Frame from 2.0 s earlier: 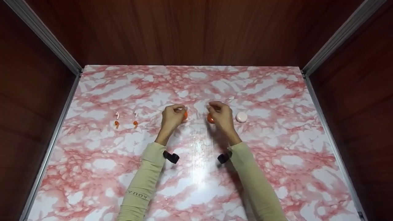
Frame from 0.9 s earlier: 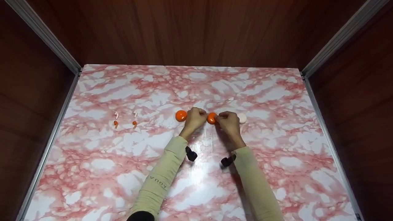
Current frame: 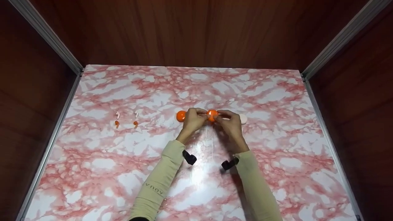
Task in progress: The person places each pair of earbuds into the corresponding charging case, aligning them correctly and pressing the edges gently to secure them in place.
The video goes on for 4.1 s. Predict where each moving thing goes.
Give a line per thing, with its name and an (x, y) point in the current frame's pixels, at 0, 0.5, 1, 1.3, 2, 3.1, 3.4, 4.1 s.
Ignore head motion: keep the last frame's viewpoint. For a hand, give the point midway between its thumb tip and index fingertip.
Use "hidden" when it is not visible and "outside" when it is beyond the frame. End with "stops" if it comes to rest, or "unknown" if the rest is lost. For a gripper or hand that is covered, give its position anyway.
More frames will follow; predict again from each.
round orange charging case: (212, 115) (209, 120) (205, 124) stops
left hand: (212, 113) (209, 118) (205, 122) (205, 122) (206, 118) (204, 117) (203, 118) (199, 114)
right hand: (218, 112) (215, 117) (211, 121) stops

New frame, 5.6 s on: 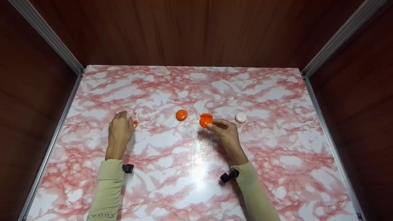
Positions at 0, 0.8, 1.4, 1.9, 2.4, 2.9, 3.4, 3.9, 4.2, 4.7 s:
orange earbud: hidden hidden hidden hidden hidden hidden (156, 113) (178, 114) (190, 115) (197, 116)
left hand: (132, 113) (124, 122) (120, 120) (120, 123) (121, 118) (137, 110) (160, 108) (180, 109) (190, 109) (199, 112)

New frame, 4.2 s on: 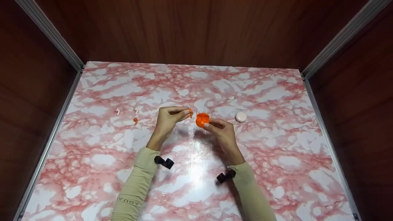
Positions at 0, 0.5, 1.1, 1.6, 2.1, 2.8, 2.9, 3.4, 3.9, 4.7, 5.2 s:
orange earbud: (191, 114) (197, 115) (199, 116) hidden hidden hidden hidden hidden hidden hidden hidden
left hand: (191, 108) (199, 110) (201, 113) (201, 115) (195, 111) (161, 109) (156, 109) (142, 116) stops

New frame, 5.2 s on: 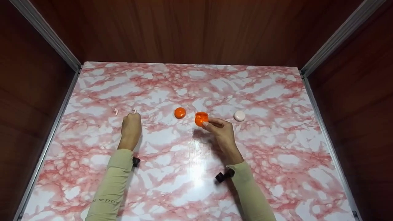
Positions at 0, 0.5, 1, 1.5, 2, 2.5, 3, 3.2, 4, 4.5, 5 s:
orange earbud: hidden hidden hidden (167, 113) (188, 110) (196, 111) (201, 114) (199, 113) (199, 114) (199, 114) (201, 117)
left hand: (140, 116) (138, 116) (149, 113) (170, 107) (190, 104) (198, 106) (203, 109) (202, 109) (205, 109) stops

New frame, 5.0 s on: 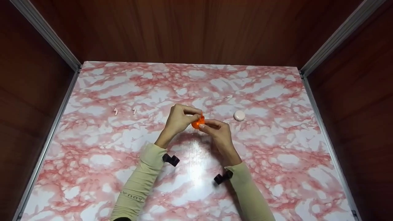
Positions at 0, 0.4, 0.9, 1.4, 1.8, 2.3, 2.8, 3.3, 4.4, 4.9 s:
left hand: (204, 112) (205, 111) (204, 112) (206, 112) (206, 114) (205, 114) (199, 106) (201, 111) stops
right hand: (204, 121) (204, 120) (204, 121) (205, 121) (205, 120) (204, 120) (206, 119) (206, 119) (207, 118) (207, 113)

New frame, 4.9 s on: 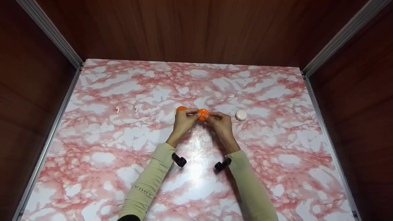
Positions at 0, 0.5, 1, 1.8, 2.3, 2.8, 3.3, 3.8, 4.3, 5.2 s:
left hand: (203, 110) (204, 110) (207, 113) (206, 114) (206, 113) (211, 106) (223, 103) (232, 103) (236, 109) (238, 113)
right hand: (209, 113) (209, 112) (209, 110) (209, 111) (210, 110) (222, 107) (246, 106) (253, 109) (251, 111) (246, 111)

